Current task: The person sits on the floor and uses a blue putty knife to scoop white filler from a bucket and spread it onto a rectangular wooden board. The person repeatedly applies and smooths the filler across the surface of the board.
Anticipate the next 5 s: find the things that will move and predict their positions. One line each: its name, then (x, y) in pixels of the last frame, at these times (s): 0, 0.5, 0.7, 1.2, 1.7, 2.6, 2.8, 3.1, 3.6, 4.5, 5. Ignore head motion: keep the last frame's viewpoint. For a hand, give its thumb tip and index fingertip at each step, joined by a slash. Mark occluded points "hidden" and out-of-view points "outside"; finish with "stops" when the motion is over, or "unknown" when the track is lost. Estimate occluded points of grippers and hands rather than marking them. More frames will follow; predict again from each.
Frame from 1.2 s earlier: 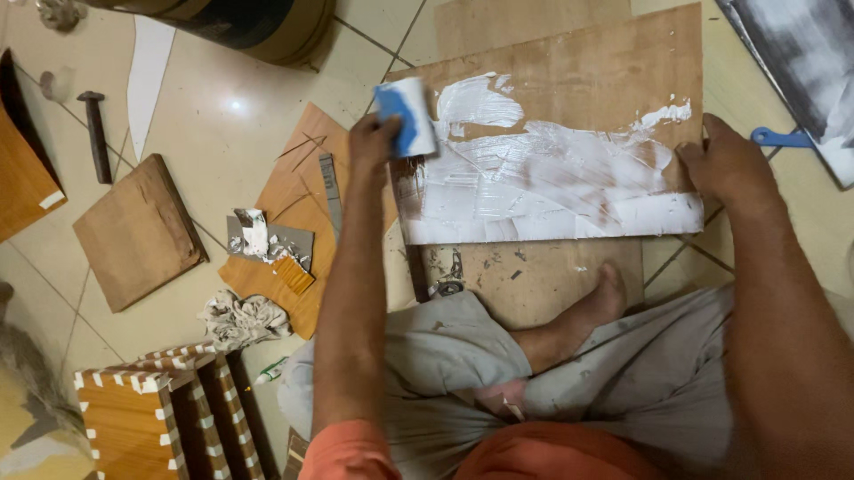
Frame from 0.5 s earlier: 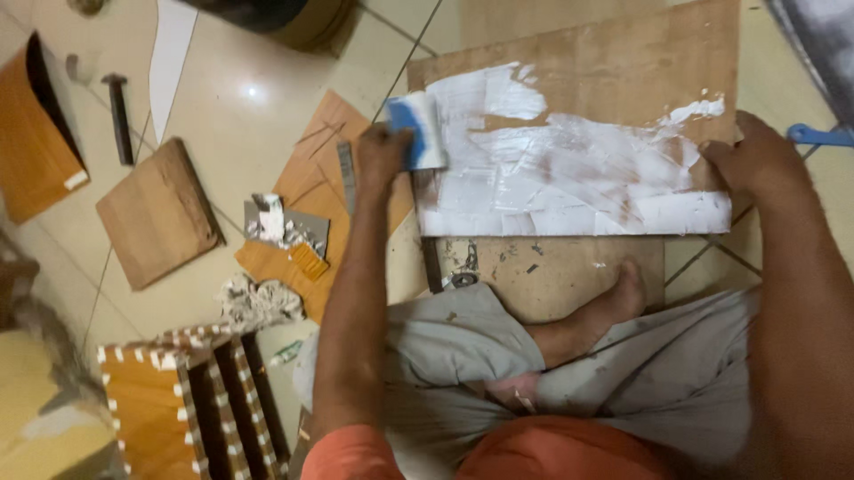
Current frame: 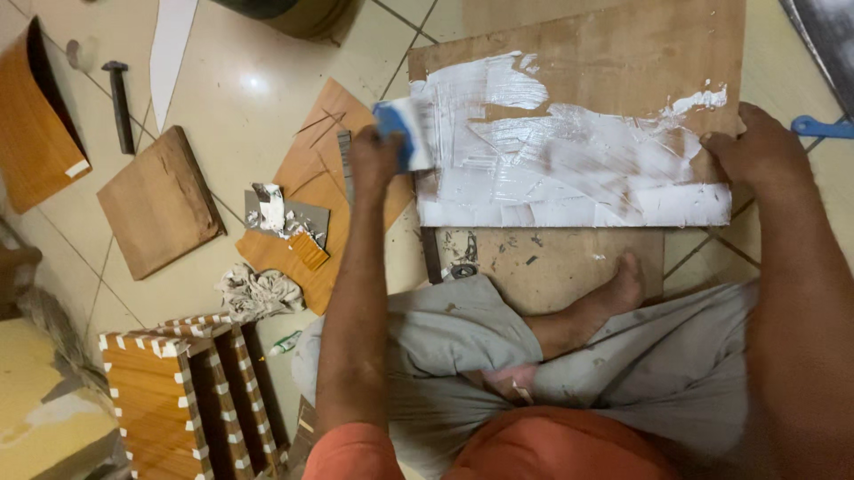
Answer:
blue putty knife: (403, 133) (387, 146) (414, 155) (408, 156) (451, 199) (417, 23) (403, 94) (418, 118) (443, 137) (387, 66) (422, 52)
left hand: (401, 135)/(389, 139) (386, 145)/(377, 149) (411, 155)/(406, 162) (402, 153)/(394, 160) (429, 196)/(434, 196) (404, 32)/(401, 22) (393, 94)/(392, 95) (409, 118)/(399, 125) (425, 132)/(424, 135) (382, 62)/(377, 68) (405, 57)/(405, 48)

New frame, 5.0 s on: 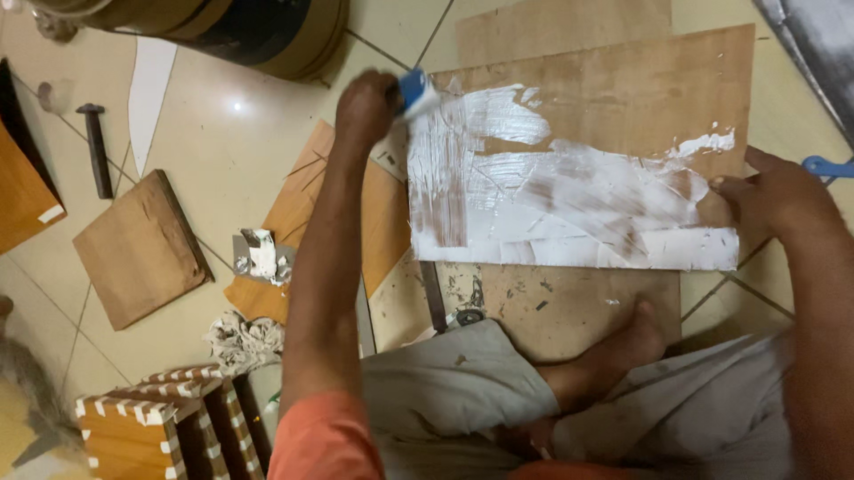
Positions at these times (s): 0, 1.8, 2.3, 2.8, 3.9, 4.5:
blue putty knife: (415, 92) (441, 87) (397, 100) (367, 135) (294, 174) (464, 149)
left hand: (398, 97)/(397, 88) (421, 76)/(421, 81) (382, 108)/(372, 94) (360, 130)/(352, 129) (293, 171)/(286, 166) (448, 158)/(449, 148)
right hand: (717, 185)/(736, 163) (714, 187)/(732, 164) (706, 180)/(729, 152) (701, 182)/(724, 157) (698, 180)/(720, 161) (656, 176)/(668, 163)

